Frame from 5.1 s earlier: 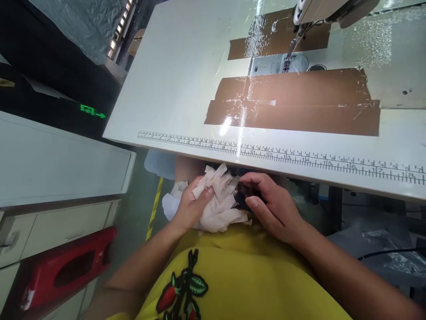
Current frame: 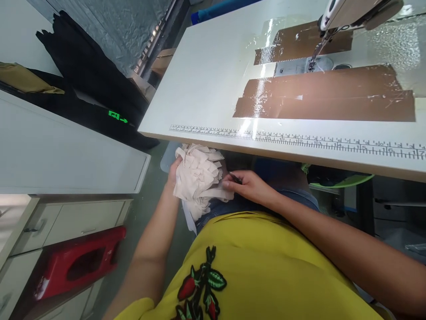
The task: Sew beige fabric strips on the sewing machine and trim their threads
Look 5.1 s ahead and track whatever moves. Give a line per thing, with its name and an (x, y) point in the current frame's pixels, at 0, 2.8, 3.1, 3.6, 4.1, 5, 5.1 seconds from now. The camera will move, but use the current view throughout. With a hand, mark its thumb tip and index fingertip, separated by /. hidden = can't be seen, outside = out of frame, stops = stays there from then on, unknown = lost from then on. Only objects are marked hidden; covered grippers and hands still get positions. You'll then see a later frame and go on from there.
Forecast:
bundle of beige fabric strips: (198, 180) (210, 196) (215, 199) (222, 206) stops
black thread snips: (235, 179) (252, 164) (241, 169) (244, 160) (253, 173) stops
left hand: (184, 155)/(197, 153) (203, 178)/(214, 171) (210, 182)/(219, 175) (224, 196)/(228, 189) (228, 198)/(231, 193) (230, 200)/(230, 195) (229, 202)/(229, 197)
right hand: (223, 182)/(226, 185) (238, 166)/(242, 175) (230, 168)/(233, 173) (229, 163)/(233, 171) (249, 180)/(244, 177) (242, 176)/(241, 180) (244, 174)/(243, 178)

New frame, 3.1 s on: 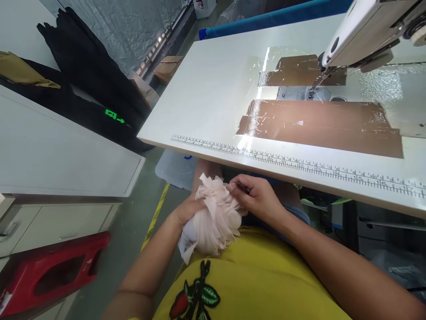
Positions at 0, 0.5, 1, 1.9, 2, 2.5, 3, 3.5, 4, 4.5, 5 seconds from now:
bundle of beige fabric strips: (213, 216) (220, 225) (223, 223) (224, 224) (223, 224) (229, 229) (229, 230) (223, 228) stops
black thread snips: (242, 188) (248, 180) (256, 195) (254, 193) (256, 191) (259, 195) (258, 193) (262, 203) (253, 194) (242, 203) (259, 190)
left hand: (210, 198)/(218, 190) (224, 215)/(226, 205) (228, 217)/(230, 210) (229, 219)/(228, 212) (229, 222)/(227, 215) (229, 238)/(226, 230) (230, 239)/(226, 230) (233, 217)/(233, 211) (235, 216)/(231, 214) (238, 216)/(234, 214) (243, 223)/(239, 211)
right hand: (232, 186)/(234, 191) (232, 183)/(235, 190) (252, 203)/(246, 197) (244, 197)/(243, 200) (246, 196)/(244, 198) (250, 198)/(246, 196) (247, 195)/(245, 197) (261, 210)/(254, 202) (241, 194)/(243, 200) (238, 204)/(237, 206) (245, 188)/(251, 198)

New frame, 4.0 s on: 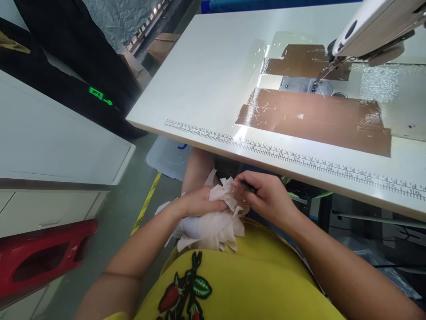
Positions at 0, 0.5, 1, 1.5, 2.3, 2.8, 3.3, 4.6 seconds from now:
black thread snips: (246, 186) (234, 194) (254, 181) (246, 203) (246, 205) (245, 206) (246, 204) (259, 190)
left hand: (227, 206)/(223, 205) (230, 207)/(225, 205) (234, 213)/(231, 202) (235, 209)/(225, 197) (234, 209)/(224, 197) (234, 209)/(224, 197) (235, 208)/(225, 196) (233, 214)/(228, 197)
right hand: (235, 185)/(236, 191) (230, 195)/(230, 197) (240, 179)/(245, 189) (244, 208)/(238, 198) (242, 209)/(239, 204) (241, 210)/(239, 205) (241, 205)/(239, 203) (247, 188)/(249, 192)

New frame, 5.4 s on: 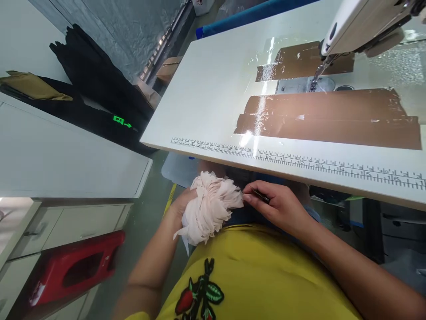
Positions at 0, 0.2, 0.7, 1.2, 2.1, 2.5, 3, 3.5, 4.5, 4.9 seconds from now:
bundle of beige fabric strips: (208, 208) (211, 218) (218, 214) (219, 212) (229, 227) (230, 228) (229, 228) (229, 229) (230, 230) (233, 226)
black thread snips: (260, 196) (227, 196) (249, 196) (248, 192) (260, 185) (252, 196) (244, 191) (243, 191) (240, 190) (263, 188)
left hand: (204, 190)/(211, 183) (216, 197)/(222, 189) (219, 187)/(222, 186) (226, 210)/(229, 200) (231, 198)/(228, 210) (230, 198)/(221, 208) (230, 199)/(221, 209) (231, 200)/(218, 208) (232, 202)/(220, 210) (234, 232)/(241, 210)
right hand: (245, 196)/(243, 196) (226, 196)/(223, 193) (233, 204)/(230, 197) (238, 196)/(238, 197) (247, 184)/(249, 190) (252, 199)/(246, 194) (244, 196)/(239, 187) (246, 197)/(243, 187) (242, 193)/(238, 187) (259, 190)/(254, 183)

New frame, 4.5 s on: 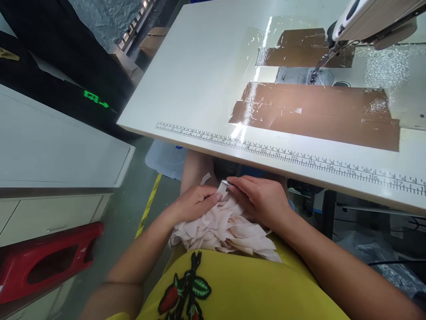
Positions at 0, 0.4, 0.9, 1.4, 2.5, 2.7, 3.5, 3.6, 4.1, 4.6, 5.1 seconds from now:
bundle of beige fabric strips: (218, 226) (222, 221) (204, 205) (204, 207) (204, 208) (204, 207) (204, 209) (205, 210) stops
black thread snips: (230, 184) (254, 183) (273, 192) (272, 183) (262, 198) (253, 200) (252, 194) (258, 189) (260, 189) (250, 201) (247, 199)
left hand: (222, 196)/(209, 205) (223, 228)/(229, 204) (207, 198)/(211, 188) (208, 199)/(213, 192) (206, 201)/(211, 193) (205, 201)/(210, 192) (207, 204)/(211, 195) (208, 206)/(211, 197) (210, 211)/(210, 203) stops
right hand: (232, 188)/(228, 181) (250, 185)/(244, 177) (256, 196)/(253, 188) (262, 182)/(259, 186) (256, 197)/(251, 199) (257, 197)/(255, 206) (256, 192)/(253, 197) (258, 191)/(253, 191) (248, 188)/(246, 189) (243, 205)/(242, 203) (240, 202)/(239, 202)

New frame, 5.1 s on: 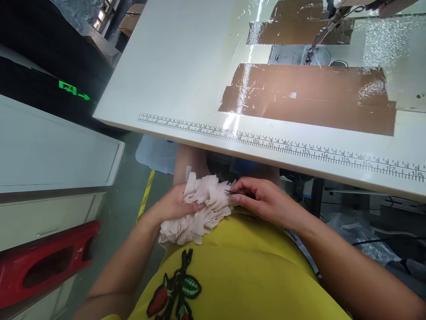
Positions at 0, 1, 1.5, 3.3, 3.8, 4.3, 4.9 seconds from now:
bundle of beige fabric strips: (197, 209) (199, 211) (200, 206) hidden hidden (188, 191) (187, 193)
black thread snips: (240, 193) (232, 189) (244, 189) (240, 175) (250, 178) (262, 181) (246, 180)
left hand: (205, 207)/(204, 197) (208, 206)/(208, 195) (210, 196)/(210, 186) unknown
right hand: (232, 196)/(232, 196) (222, 195)/(221, 188) (228, 189)/(229, 191) (228, 179)/(232, 184) (239, 179)/(241, 183) (252, 180)/(255, 189) (231, 184)/(231, 185)

